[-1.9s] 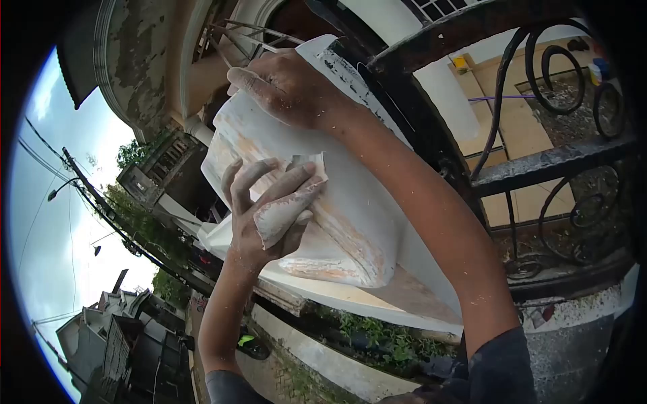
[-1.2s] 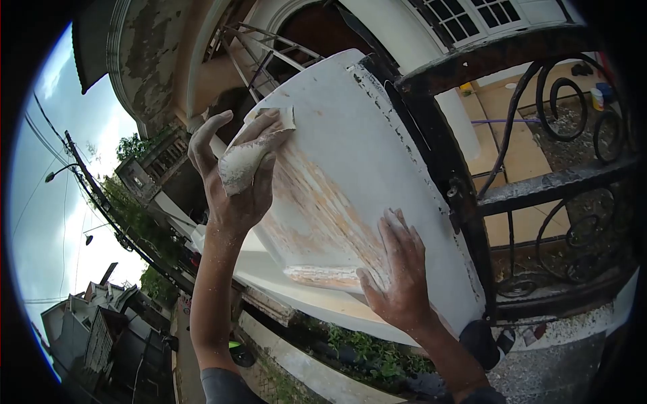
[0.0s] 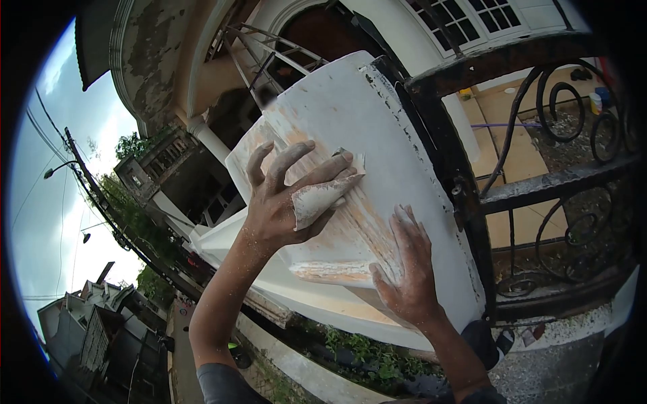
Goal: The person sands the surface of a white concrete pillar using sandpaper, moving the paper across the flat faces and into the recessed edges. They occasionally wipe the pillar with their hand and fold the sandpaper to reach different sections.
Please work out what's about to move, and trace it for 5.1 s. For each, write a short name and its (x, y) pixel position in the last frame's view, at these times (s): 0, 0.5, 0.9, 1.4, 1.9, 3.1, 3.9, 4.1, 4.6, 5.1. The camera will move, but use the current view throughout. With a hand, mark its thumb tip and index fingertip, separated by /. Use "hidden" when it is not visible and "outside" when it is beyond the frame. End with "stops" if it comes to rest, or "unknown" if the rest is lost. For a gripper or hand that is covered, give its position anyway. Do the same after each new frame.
folded dusty sandpaper: (323, 196) (356, 230) (270, 157) (282, 165) (280, 149) (365, 229) (369, 225) (306, 133) (389, 246) (305, 149)
left hand: (336, 194)/(349, 181) (345, 204)/(358, 189) (319, 170)/(334, 155) (310, 162)/(311, 137) (305, 158)/(303, 136) (268, 117)/(271, 101) (274, 144)/(255, 117) (270, 144)/(251, 119) (270, 136)/(255, 113) (260, 149)/(260, 140)
right hand: (376, 268)/(392, 218) (380, 268)/(393, 219) (376, 268)/(392, 218) (376, 268)/(392, 218) (376, 268)/(396, 219) (356, 211)/(329, 188) (359, 218)/(340, 209) (321, 159)/(297, 156) (387, 225)/(368, 224) (317, 156)/(297, 156)

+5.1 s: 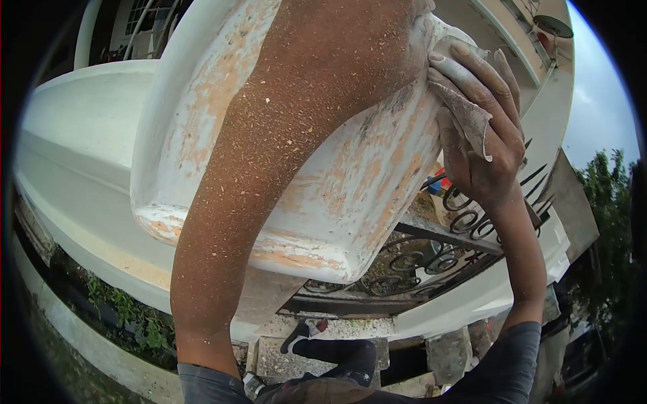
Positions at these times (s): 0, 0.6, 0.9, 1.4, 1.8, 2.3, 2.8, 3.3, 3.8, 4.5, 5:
folded dusty sandpaper: (465, 116) (476, 111) (485, 107) (483, 142) (444, 191) (479, 106) (452, 166) (431, 200) (472, 113) (421, 201) (399, 257)
left hand: (410, 27)/(404, 17) (402, 25)/(395, 19) (405, 26)/(398, 21) (414, 29)/(403, 22) (427, 40)/(459, 12) (460, 67)/(484, 48) (470, 36)/(459, 35) (477, 39)/(455, 35) (481, 56)/(457, 35) (488, 80)/(465, 42) (476, 84)/(464, 41)
right hand: (433, 115)/(426, 92) (437, 120)/(422, 105) (444, 95)/(433, 87) (446, 127)/(444, 95) (419, 176)/(417, 145) (447, 108)/(444, 81) (435, 160)/(446, 123) (412, 192)/(423, 155) (447, 131)/(437, 104) (403, 216)/(403, 183) (381, 251)/(389, 224)

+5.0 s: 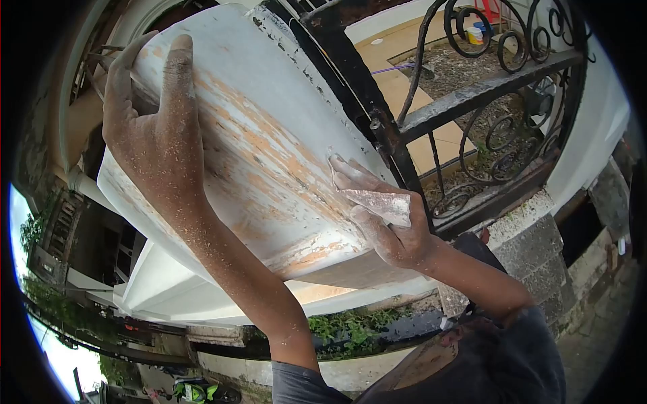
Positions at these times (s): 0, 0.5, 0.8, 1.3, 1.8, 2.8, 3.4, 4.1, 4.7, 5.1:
folded dusty sandpaper: (380, 205) (370, 200) (397, 236) (351, 218) (383, 263) (383, 232) (370, 224) (336, 199) hidden (530, 211)
left hand: (181, 47)/(149, 49) (195, 39)/(158, 37) (197, 44)/(160, 31) (194, 50)/(156, 35) (197, 50)/(149, 38) (181, 68)/(136, 62) (176, 79)/(141, 69) (157, 95)/(146, 71) (145, 99)/(124, 58) (160, 89)/(121, 56)
right hand: (351, 216)/(332, 188) (345, 212)/(326, 185) (367, 235)/(353, 215) (335, 225)/(309, 187) (367, 254)/(346, 235) (371, 218)/(345, 223) (356, 202)/(328, 201) (317, 180)/(292, 188) outside (528, 217)/(527, 209)

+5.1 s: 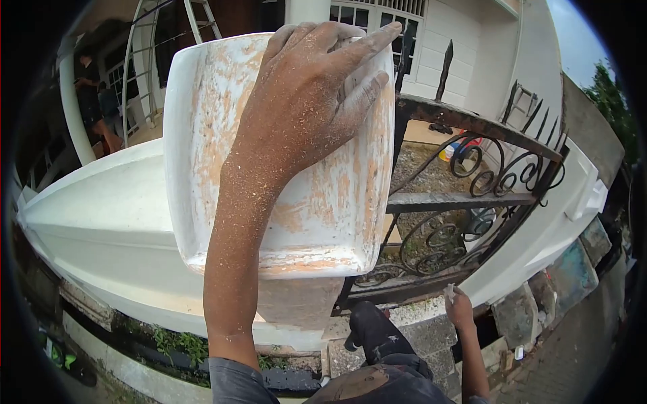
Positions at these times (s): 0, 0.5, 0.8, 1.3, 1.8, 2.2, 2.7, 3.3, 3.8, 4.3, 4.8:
folded dusty sandpaper: (450, 295) (460, 327) (464, 341) (423, 254) (407, 246) (397, 254) (382, 271) (382, 269) (382, 269) (383, 77) (376, 209)
left hand: (370, 76)/(391, 33) (389, 93)/(402, 32) (390, 77)/(398, 16) (374, 62)/(375, 33) (375, 74)/(370, 20) (368, 70)/(367, 21) (349, 54)/(369, 36) (391, 101)/(391, 43) (359, 56)/(377, 34) (315, 58)/(333, 26) (313, 65)/(329, 32)
right hand: (447, 298)/(448, 293) outside (462, 340)/(460, 342) (405, 248)/(410, 229) (383, 247)/(387, 222) (378, 247)/(380, 219) (362, 255)/(368, 238) (364, 254)/(369, 237) (367, 256)/(370, 235) (371, 105)/(368, 67) (362, 174)/(353, 162)

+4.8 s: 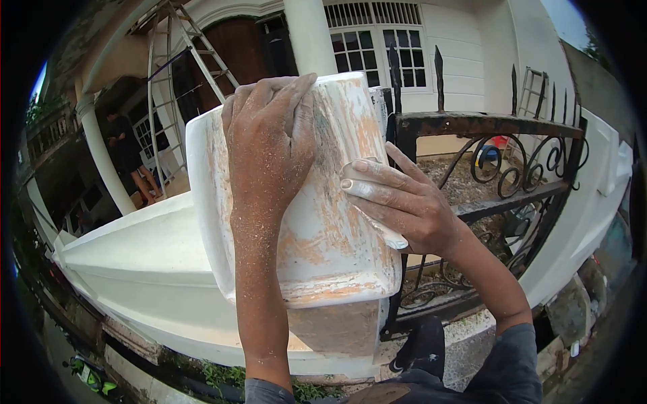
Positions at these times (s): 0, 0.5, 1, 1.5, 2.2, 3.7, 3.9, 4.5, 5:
folded dusty sandpaper: (384, 232) (360, 122) (399, 254) (396, 244) (405, 277) (414, 261) (409, 298) (411, 209) (406, 279)
left hand: (299, 115)/(306, 81) (284, 107)/(302, 73) (290, 114)/(297, 68) (307, 106)/(310, 85) (312, 112)/(307, 95) (314, 113)/(315, 102) (313, 113)/(312, 102) (300, 118)/(301, 108) (293, 128)/(294, 118)
right hand: (368, 202)/(355, 193) (351, 137)/(342, 128) (387, 233)/(376, 230) (385, 236)/(372, 223) (390, 262)/(383, 259) (402, 259)/(392, 251) (400, 279)/(391, 275) (385, 220)/(384, 214) (400, 256)/(397, 252)

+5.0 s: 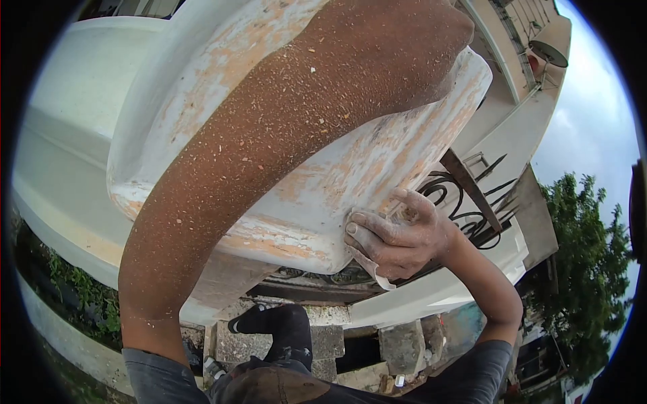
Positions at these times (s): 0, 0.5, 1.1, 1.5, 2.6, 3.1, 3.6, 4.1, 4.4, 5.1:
folded dusty sandpaper: (368, 267) (488, 130) (418, 215) (480, 121) (498, 127) (439, 202) (457, 163) (472, 120) (483, 86) (444, 145)
left hand: (431, 47)/(435, 41) (431, 43)/(459, 31) (472, 40)/(505, 18) (488, 41)/(491, 20) (456, 52)/(488, 27) (448, 50)/(464, 26) (452, 54)/(459, 31) (457, 58)/(465, 34) (456, 57)/(467, 36) (449, 56)/(462, 35)
right hand: (373, 239)/(370, 233) (449, 115)/(448, 94) (411, 175)/(399, 168) (444, 113)/(442, 101) (466, 113)/(472, 88) (417, 184)/(425, 163) (437, 155)/(444, 137) (450, 126)/(465, 104) (464, 100)/(482, 80) (416, 153)/(442, 126)

